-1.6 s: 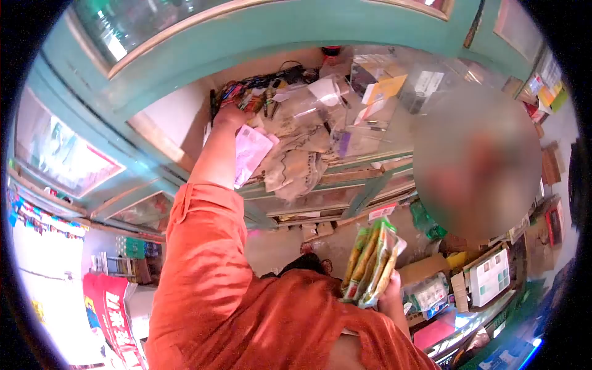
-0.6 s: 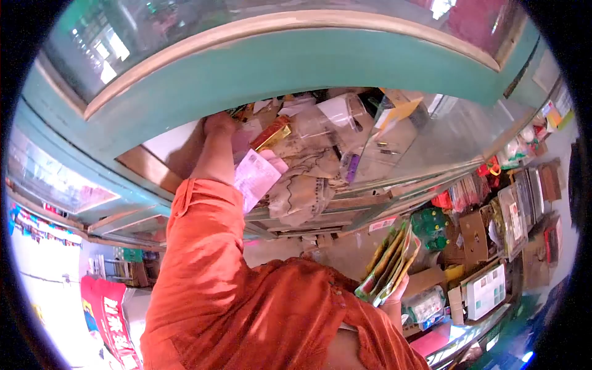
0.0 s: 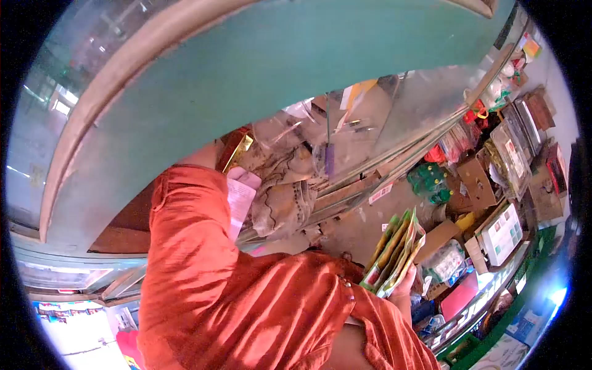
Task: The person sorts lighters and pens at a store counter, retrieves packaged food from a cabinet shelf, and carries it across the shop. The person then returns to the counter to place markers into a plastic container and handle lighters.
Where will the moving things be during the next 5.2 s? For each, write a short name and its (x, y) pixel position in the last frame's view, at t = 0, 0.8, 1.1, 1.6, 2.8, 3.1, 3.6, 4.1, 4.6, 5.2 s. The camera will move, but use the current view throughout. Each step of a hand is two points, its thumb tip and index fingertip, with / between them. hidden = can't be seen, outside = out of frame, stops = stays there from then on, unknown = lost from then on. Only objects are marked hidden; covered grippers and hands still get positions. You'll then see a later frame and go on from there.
stack of green and yellow snack packets: (394, 253) (404, 232) (411, 230) (408, 226) (404, 228) (402, 227) (393, 229) (403, 238) (436, 274) (457, 267)
bunch of thin green pens: hidden hidden hidden (211, 198) (198, 218) (194, 226) (239, 206) (258, 201) (229, 193) (396, 220)
dark blue lighter with yellow top: hidden (189, 187) (193, 169) (226, 177) (206, 215) (202, 222) (246, 189) (279, 183) (232, 165) (396, 228)
left hand: (209, 82)/(199, 74) (195, 170)/(180, 163) (197, 161)/(187, 158) (215, 181)/(225, 168) (215, 206)/(223, 208) (207, 211)/(219, 211) (255, 198)/(255, 191) (271, 187)/(263, 174) (245, 178)/(232, 167) (397, 231)/(392, 230)
right hand: (411, 265)/(398, 250) (424, 232)/(408, 226) (428, 233)/(411, 227) (427, 228)/(409, 223) (422, 231)/(405, 224) (422, 229)/(402, 224) (416, 233)/(397, 224) (418, 241)/(404, 232) (443, 278)/(438, 274) (461, 269)/(458, 275)

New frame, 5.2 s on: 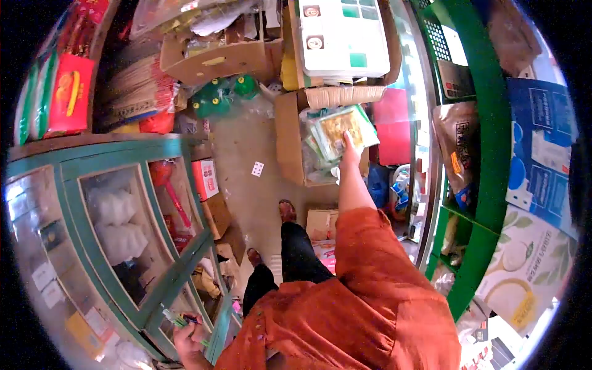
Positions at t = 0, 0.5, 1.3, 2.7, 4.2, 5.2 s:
stack of green and yellow snack packets: (341, 132) (338, 129) (328, 141) stops
bunch of thin green pens: (179, 324) (191, 299) (177, 326) outside (132, 362) outside
dark blue lighter with yellow top: (190, 318) (204, 296) (167, 323) outside outside outside
clear round plastic container with flip lid: (121, 356) (121, 356) (121, 356) (121, 356) (121, 356) outside
left hand: (191, 325)/(193, 318) (204, 303)/(206, 298) (169, 331)/(166, 315) outside (133, 363)/(136, 361) outside
right hand: (346, 134)/(355, 133) (340, 131)/(345, 137) (272, 194)/(272, 195) outside outside outside

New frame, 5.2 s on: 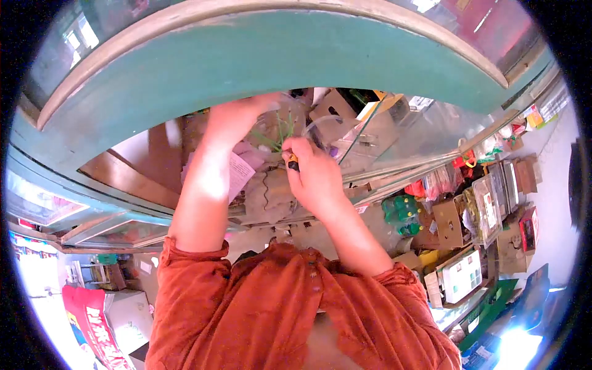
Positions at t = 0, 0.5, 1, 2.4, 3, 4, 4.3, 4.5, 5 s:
bunch of thin green pens: (280, 132) (314, 242) (368, 230) (343, 235) (343, 221) (347, 233) (346, 246) (346, 243) (345, 228)
dark blue lighter with yellow top: (293, 162) (377, 281) (400, 262) (378, 267) (371, 256) (366, 256) (370, 258) (366, 258) (374, 257)
clear round plastic container with flip lid: (278, 127) (318, 249) (368, 226) (347, 229) (346, 216) (332, 230) (337, 233) (334, 228) (341, 219)
slim black pen: (320, 142) (322, 141) (304, 127) hidden hidden hidden hidden hidden hidden
small bunch of thick black markers: (273, 78) (273, 78) (273, 78) hidden hidden (346, 242) (341, 226) (358, 238) (339, 209)
left hand: (272, 84)/(269, 74) (300, 128)/(311, 127) (289, 128)/(298, 122) (256, 76)/(252, 70) (252, 59)/(249, 53) (307, 233)/(314, 224) (302, 222)/(312, 206) (328, 237)/(348, 205) (233, 68)/(233, 60)
right hand: (291, 166)/(291, 148) (357, 277)/(354, 264) (389, 260)/(391, 250) (369, 266)/(371, 253) (365, 256)/(365, 242) (367, 259)/(363, 245) (365, 261)/(362, 248) (364, 260)/(359, 246) (369, 258)/(366, 244)

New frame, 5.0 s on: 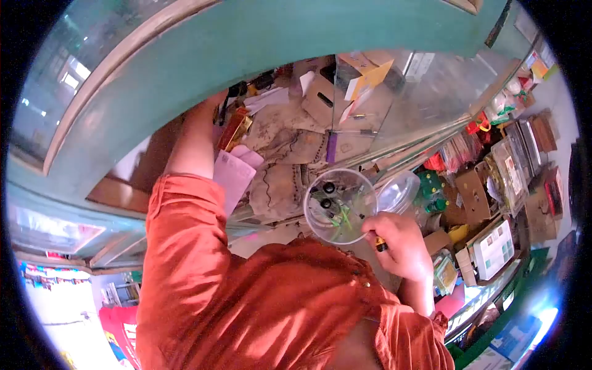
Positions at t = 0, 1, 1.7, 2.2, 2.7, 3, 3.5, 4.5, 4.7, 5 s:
bunch of thin green pens: (341, 216) (351, 219) (356, 217) (354, 221) (348, 219) (343, 215) (344, 223) (340, 219) stops
dark blue lighter with yellow top: (380, 243) (387, 232) (388, 239) (391, 234) (385, 231) (378, 229) (380, 235) (379, 230) (369, 227) (367, 229)
clear round plastic container with flip lid: (339, 206) (347, 204) (360, 203) (355, 206) (348, 204) (341, 202) (343, 209) (337, 206) (331, 202) (329, 204)
small bunch of thick black markers: (327, 197) (338, 194) (354, 189) (348, 194) (340, 194) (332, 192) (333, 199) (328, 196) (328, 196) hidden
large bunch of black pens and markers: (222, 100) (222, 100) (221, 105) (221, 109) (214, 111) (215, 114) (212, 116) (227, 112) (278, 168) (305, 199)
left hand: (220, 76)/(219, 69) (219, 118)/(215, 111) unknown
right hand: (376, 245)/(368, 230) (379, 234)/(374, 221) (383, 242)/(380, 227) (383, 234)/(379, 223) (378, 232)/(372, 221) (372, 231)/(366, 220) (371, 236)/(368, 225) (373, 233)/(366, 219) (366, 231)/(358, 217) (364, 231)/(355, 216)

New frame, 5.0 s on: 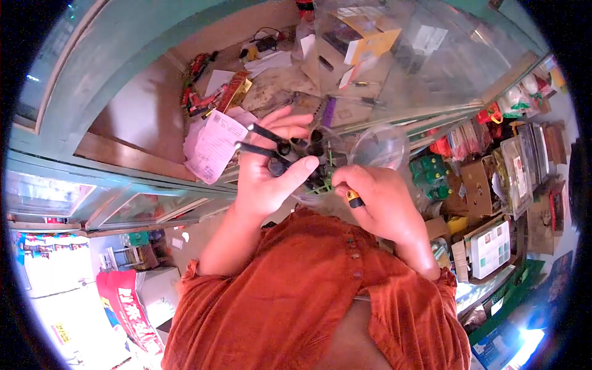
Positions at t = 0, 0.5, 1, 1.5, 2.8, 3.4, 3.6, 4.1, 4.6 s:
bunch of thin green pens: (322, 186) (322, 183) (324, 179) (326, 175) hidden hidden hidden hidden hidden
dark blue lighter with yellow top: (354, 199) (354, 201) (355, 189) (359, 198) (389, 231) (386, 223) (382, 220) (362, 220) (363, 221)
clear round plastic container with flip lid: (314, 166) (308, 158) (308, 152) (326, 148) (370, 194) (358, 188) (352, 187) (332, 186) (331, 182)
large bunch of black pens and markers: (280, 154) (293, 145) (306, 146) (327, 147) (361, 188) (350, 182) (341, 179) (330, 184) (330, 174)
blue printed lighter with yellow top: hidden (294, 161) (307, 143) hidden hidden hidden hidden hidden hidden
few clear pens with black caps: (363, 93) (363, 93) (363, 93) (363, 93) (362, 90) (327, 61) (237, 61) (304, 184) (311, 186)
left hand: (314, 163)/(306, 133) (262, 121)/(284, 94) (215, 83)/(219, 77) (203, 62)/(200, 60) (347, 97)/(352, 84) (332, 74)/(322, 66) (248, 67)/(250, 68) (316, 189)/(314, 156) (315, 173)/(331, 142)
right hand: (351, 200)/(342, 182) (351, 199)/(341, 182) (350, 190)/(337, 169) (358, 204)/(348, 175) (390, 236)/(388, 219) (383, 225)/(379, 208) (379, 224)/(374, 206) (359, 219)/(353, 205) (357, 213)/(355, 206)

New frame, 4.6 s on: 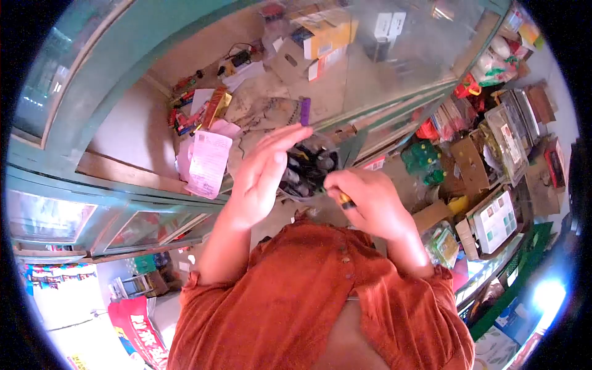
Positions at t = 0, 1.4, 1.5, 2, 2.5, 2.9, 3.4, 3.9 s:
dark blue lighter with yellow top: (346, 201) (299, 151) (291, 143) (289, 164) (319, 129) (343, 102) (324, 137) (329, 158)
clear round plastic container with flip lid: (307, 166) (244, 163) (247, 167) (249, 173) (259, 178) (236, 178) (218, 159) (224, 61)
large bunch of black pens and markers: (310, 164) (280, 154) (283, 157) (285, 168) (292, 174) (267, 174) (268, 152) (266, 46)
blue printed lighter with yellow top: hidden (254, 165) (260, 167) (276, 176) (295, 184) (303, 131) (311, 165) (323, 183)
few clear pens with black caps: (291, 176) (240, 179) (242, 179) (245, 181) (254, 184) (226, 188) (215, 170) hidden
left hand: (287, 157)/(301, 130) (264, 205)/(231, 136) (269, 205)/(233, 137) (270, 211)/(235, 145) (276, 215)/(249, 148) (252, 219)/(220, 154) (239, 197)/(203, 136) (254, 77)/(207, 55)
right hand: (339, 194)/(335, 187) (272, 172)/(268, 105) (268, 151)/(251, 107) (278, 165)/(261, 156) (302, 179)/(281, 176) (315, 109)/(317, 108) (313, 145)/(310, 137) (316, 161)/(320, 162)

